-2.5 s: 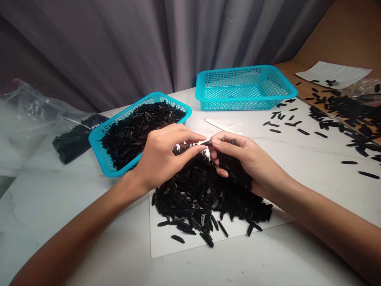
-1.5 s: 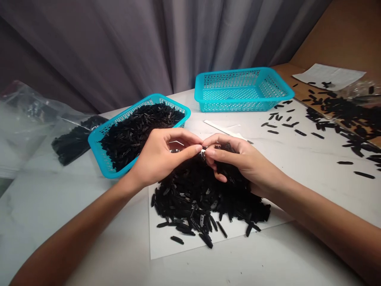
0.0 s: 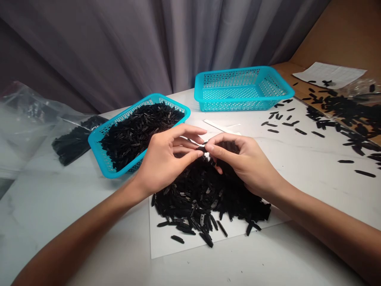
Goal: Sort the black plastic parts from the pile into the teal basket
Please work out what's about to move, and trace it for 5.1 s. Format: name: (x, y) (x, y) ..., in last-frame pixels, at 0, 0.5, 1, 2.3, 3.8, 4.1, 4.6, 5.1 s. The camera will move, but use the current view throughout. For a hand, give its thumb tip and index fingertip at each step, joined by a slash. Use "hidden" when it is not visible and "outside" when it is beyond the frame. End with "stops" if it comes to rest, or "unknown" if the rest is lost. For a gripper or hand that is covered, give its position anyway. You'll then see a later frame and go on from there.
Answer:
handful of black plastic parts: (227, 155) (228, 154) (230, 151) (233, 149) (244, 154) (234, 162) (239, 165) (243, 155)
small black plastic part: (202, 149) (202, 145) (203, 143) (204, 142) (200, 145) (204, 145) (173, 118) hidden
left hand: (204, 153)/(207, 134) (205, 149)/(202, 136) (207, 150)/(203, 136) (205, 147)/(198, 134) (203, 144)/(195, 132) (207, 147)/(197, 135) (173, 118)/(173, 113) (212, 221)/(228, 159)
right hand: (207, 144)/(208, 152) (207, 142)/(206, 149) (208, 143)/(208, 145) (210, 142)/(211, 145) (222, 125)/(219, 125) (207, 149)/(209, 154) (213, 139)/(206, 140) (228, 123)/(224, 127)

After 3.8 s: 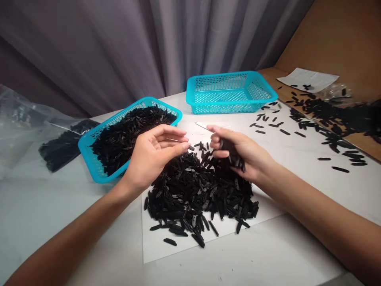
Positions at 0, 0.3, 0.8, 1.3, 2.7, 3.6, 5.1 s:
handful of black plastic parts: (232, 155) (221, 163) (227, 166) (231, 156) (205, 153) (207, 162) (216, 163)
small black plastic part: (190, 148) (194, 148) (163, 122) hidden hidden hidden hidden
left hand: (193, 147)/(185, 135) (196, 149)/(187, 138) (164, 122)/(163, 117) (204, 222)/(218, 160) (221, 160)/(207, 137) (171, 164)/(185, 149) (192, 148)/(190, 144)
right hand: (211, 128)/(208, 128) (196, 151)/(199, 156) (202, 142)/(196, 143) (217, 126)/(213, 130) (204, 139)/(195, 150) (200, 146)/(198, 145) (199, 148)/(199, 149)

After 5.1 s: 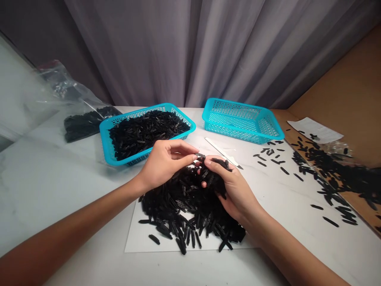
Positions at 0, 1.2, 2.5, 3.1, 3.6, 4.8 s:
left hand: (200, 157)/(199, 153) (201, 159)/(203, 157) (204, 159)/(201, 148) (204, 158)/(200, 156) (205, 157)/(202, 161) (201, 160)/(202, 158)
right hand: (206, 158)/(205, 160) (202, 162)/(202, 163) (202, 165)/(203, 168) (201, 165)/(201, 169) (207, 167)/(203, 167) (206, 159)/(204, 164)

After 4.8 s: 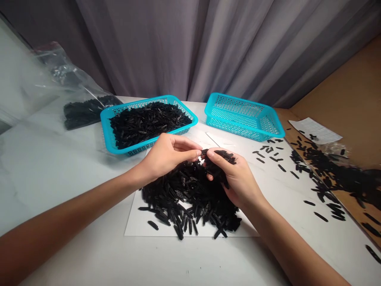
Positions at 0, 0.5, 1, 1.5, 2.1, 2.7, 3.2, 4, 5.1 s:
handful of black plastic parts: (218, 165) (224, 164) (216, 173) (216, 171) (222, 167) (222, 169) (220, 169) stops
left hand: (203, 153)/(204, 150) (194, 179)/(198, 173) (211, 182)/(211, 168) (210, 171)/(214, 171) (205, 154)/(207, 153) (206, 149)/(204, 154) (174, 115)/(170, 97) (201, 151)/(204, 150) (205, 149)/(205, 148)
right hand: (207, 151)/(205, 156) (213, 146)/(210, 149) (209, 149)/(205, 153) (209, 150)/(207, 153) (212, 149)/(209, 154) (212, 149)/(209, 157) (213, 148)/(207, 152) (211, 149)/(207, 155) (208, 152)/(205, 153)

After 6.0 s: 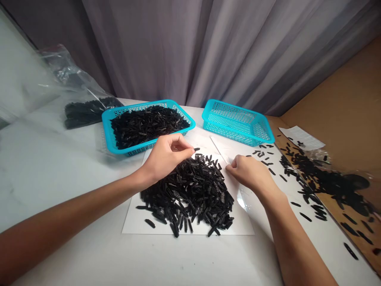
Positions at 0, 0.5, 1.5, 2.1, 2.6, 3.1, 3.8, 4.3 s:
long white stick tool: (225, 160) (226, 163) (249, 202) (252, 202) (253, 205) (235, 218) (269, 166) (226, 160)
small black plastic part: (196, 149) (194, 155) (196, 156) (198, 155) (199, 155) (201, 161) hidden hidden
left hand: (194, 152)/(191, 154) (194, 156)/(188, 158) (196, 154)/(193, 156) (196, 156)/(194, 151) (199, 156)/(196, 153) (198, 162)/(200, 158) (167, 122)/(169, 120) (199, 196)/(208, 178)
right hand: (231, 166)/(233, 170) (230, 169)/(234, 173) (201, 166)/(202, 162) (204, 165)/(212, 171) (205, 166)/(211, 172) (204, 169)/(209, 180) (223, 150)/(225, 152) (232, 163)/(232, 167)

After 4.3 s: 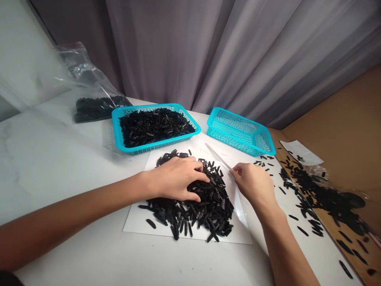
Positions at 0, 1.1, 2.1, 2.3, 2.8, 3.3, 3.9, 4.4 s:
long white stick tool: (229, 167) (217, 155) stops
handful of black plastic parts: hidden (212, 177) (222, 170) (222, 170) (224, 169) (221, 169) stops
left hand: (201, 200)/(210, 183) (208, 172)/(225, 173) (208, 164)/(207, 158) (207, 162)/(205, 157) (206, 162)/(208, 161) (207, 158)/(206, 163) (181, 118)/(180, 113) (206, 166)/(205, 168)
right hand: (234, 170)/(233, 175) (214, 160)/(214, 162) (209, 166)/(209, 161) (208, 167)/(210, 161) (210, 165)/(212, 161) (211, 162)/(208, 161) (210, 165)/(209, 157) (210, 165)/(208, 162)

